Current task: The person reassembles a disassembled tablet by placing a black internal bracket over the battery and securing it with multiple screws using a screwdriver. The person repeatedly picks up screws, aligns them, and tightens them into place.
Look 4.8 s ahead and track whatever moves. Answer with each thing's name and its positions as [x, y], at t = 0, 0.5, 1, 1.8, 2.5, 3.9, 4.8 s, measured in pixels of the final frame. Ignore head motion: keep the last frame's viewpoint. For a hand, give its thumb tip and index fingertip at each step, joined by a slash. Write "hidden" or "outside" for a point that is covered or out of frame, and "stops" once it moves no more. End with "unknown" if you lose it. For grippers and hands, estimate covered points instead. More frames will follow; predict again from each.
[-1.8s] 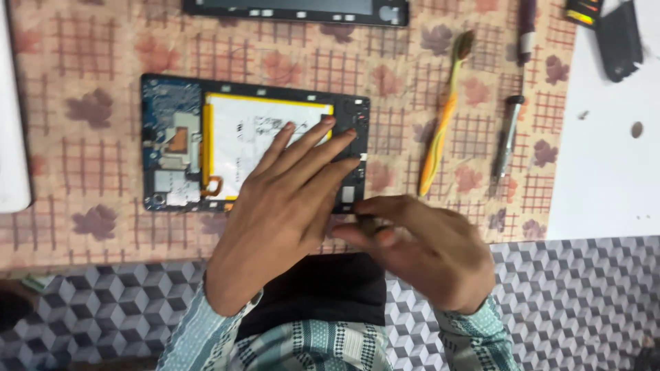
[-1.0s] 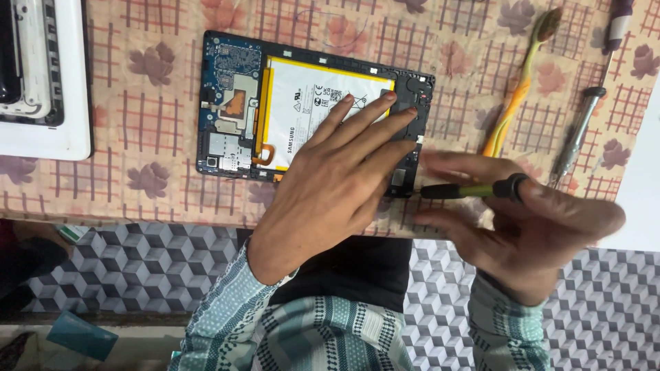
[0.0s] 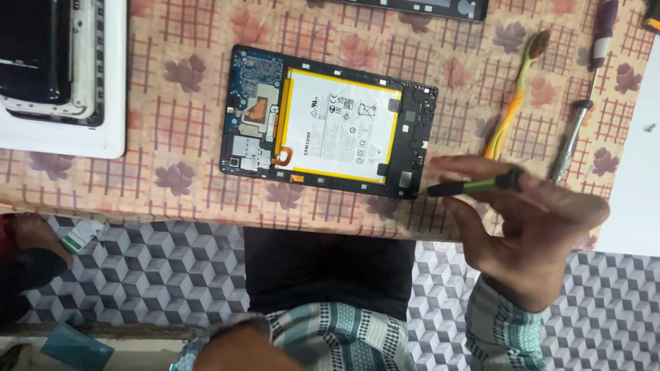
black and green screwdriver: [469, 187] [458, 203] [460, 200] [463, 212] [460, 195] outside outside
left hand: [236, 229]/[243, 227] [268, 241]/[266, 238] [409, 255]/[406, 246] [394, 205]/[406, 166] [387, 205]/[400, 163] [406, 208]/[408, 154] [411, 211]/[417, 157]
right hand: [453, 201]/[518, 173] [435, 213]/[505, 178] [433, 216]/[495, 185] [426, 207]/[526, 206] [440, 210]/[510, 175] outside outside

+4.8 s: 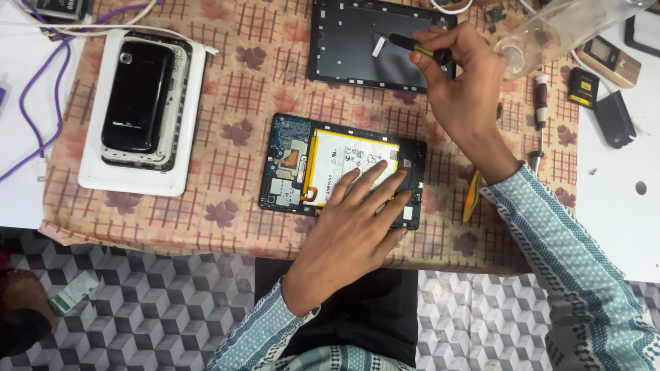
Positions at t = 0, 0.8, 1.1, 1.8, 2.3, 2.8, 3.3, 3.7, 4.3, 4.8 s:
black and green screwdriver: [415, 46] [476, 149] [453, 209] [445, 220] [445, 223] [441, 222] [440, 222] [438, 223] [446, 236] [450, 233]
left hand: [404, 234]/[402, 195] [379, 209]/[371, 172] [390, 219]/[387, 185] [382, 216]/[385, 202] [382, 217]/[384, 205] [379, 218]/[382, 206] [379, 218]/[383, 207] [380, 218]/[382, 207] [372, 227]/[383, 216] [384, 231]/[384, 212]
right hand: [414, 55]/[429, 47] [494, 144]/[507, 145] [474, 203]/[481, 212] [463, 215]/[469, 225] [465, 219]/[471, 223] [458, 217]/[465, 222] [456, 216]/[465, 222] [456, 219]/[465, 223] [438, 229]/[491, 222] [437, 225]/[496, 226]

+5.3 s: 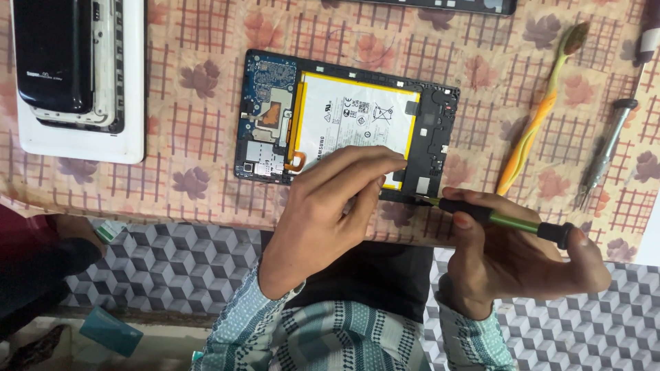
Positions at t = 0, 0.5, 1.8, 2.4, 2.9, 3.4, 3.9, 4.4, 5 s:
black and green screwdriver: [489, 215] [485, 216] [439, 211] [465, 203] [483, 209] [478, 214] [444, 224] [463, 221] [552, 193]
left hand: [377, 179]/[398, 160] [375, 184]/[392, 170] [374, 193]/[391, 182] [374, 196]/[390, 184] [380, 190]/[394, 179] [376, 193]/[390, 181] [371, 191]/[385, 178] [373, 197]/[385, 182] [398, 197]/[407, 176]
right hand: [471, 201]/[559, 225] [471, 199]/[556, 220] [417, 228]/[486, 198] [453, 227]/[470, 183] [468, 234]/[504, 200] [455, 221]/[519, 209] [430, 223]/[479, 209] [425, 208]/[450, 192] [534, 188]/[636, 196]

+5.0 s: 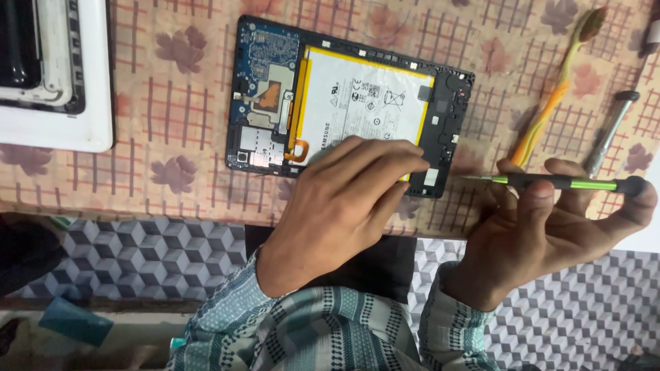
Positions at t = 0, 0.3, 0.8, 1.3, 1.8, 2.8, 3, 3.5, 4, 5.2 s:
black and green screwdriver: [555, 182] [522, 188] [511, 177] [505, 176] [500, 178] [464, 193] [466, 195] [476, 190] [465, 197] [473, 189]
left hand: [402, 186]/[415, 163] [408, 184]/[417, 156] [408, 176]/[421, 158] [405, 175]/[418, 157] [398, 175]/[413, 157] [401, 175]/[409, 133] [403, 174]/[420, 142] [410, 178]/[418, 147] [405, 179]/[407, 144] [405, 171]/[415, 138]
right hand: [542, 178]/[634, 187] [493, 187]/[604, 197] [481, 179]/[579, 182] [476, 178]/[570, 179] [472, 178]/[570, 183] [421, 209]/[524, 187] [434, 210]/[455, 173] [447, 197]/[535, 163] [444, 207]/[522, 181] [438, 208]/[531, 174]

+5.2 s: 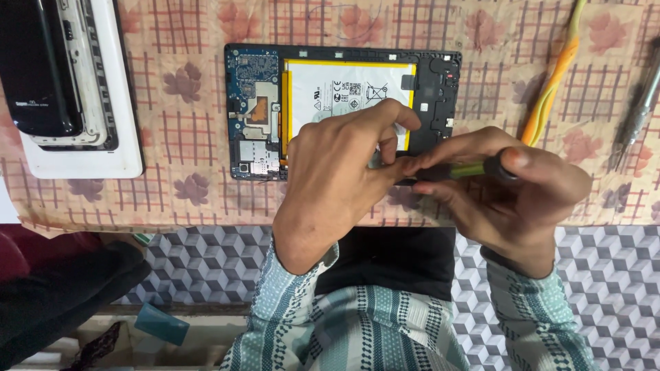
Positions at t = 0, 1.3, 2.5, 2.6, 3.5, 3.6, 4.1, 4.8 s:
black and green screwdriver: [460, 171] [465, 182] [571, 140] [579, 139] [567, 139] [577, 147] [518, 174] [475, 167]
left hand: [405, 159]/[407, 124] [404, 157]/[406, 129] [401, 186]/[404, 171] [387, 181]/[391, 173] [388, 101]/[398, 121] [383, 108]/[394, 124] [368, 125]/[370, 128] [353, 126]/[356, 75]
right hand: [437, 193]/[504, 150] [433, 196]/[529, 165] [510, 155]/outside [513, 146]/outside [516, 146]/outside [518, 141]/[634, 107] [507, 180]/[528, 150] [575, 251]/[442, 205]

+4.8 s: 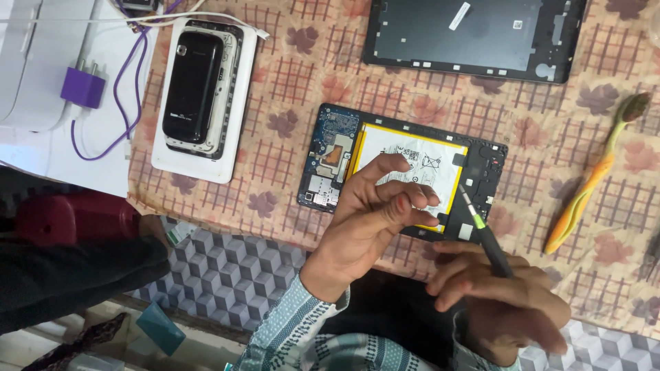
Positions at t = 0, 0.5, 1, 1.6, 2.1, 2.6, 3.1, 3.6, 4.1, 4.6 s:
black and green screwdriver: [495, 254] [486, 274] [463, 280] [457, 279] [455, 278] [459, 284] [488, 288] [491, 294] [525, 297] [558, 276]
left hand: [402, 200]/[411, 167] [405, 205]/[404, 154] [399, 212]/[418, 193] [407, 218]/[414, 203] [407, 218]/[406, 198] [411, 219]/[407, 199] [432, 223]/[415, 200] [436, 228]/[417, 209] [424, 227]/[403, 216] [462, 246]/[433, 246]
right hand: [576, 345]/[464, 280] [552, 341]/[476, 265] [478, 324]/[439, 278] [470, 326]/[434, 279] [471, 330]/[435, 279] [482, 340]/[437, 283] [522, 331]/[466, 276] [464, 292]/[482, 257] [512, 290]/[514, 267] [541, 281]/outside

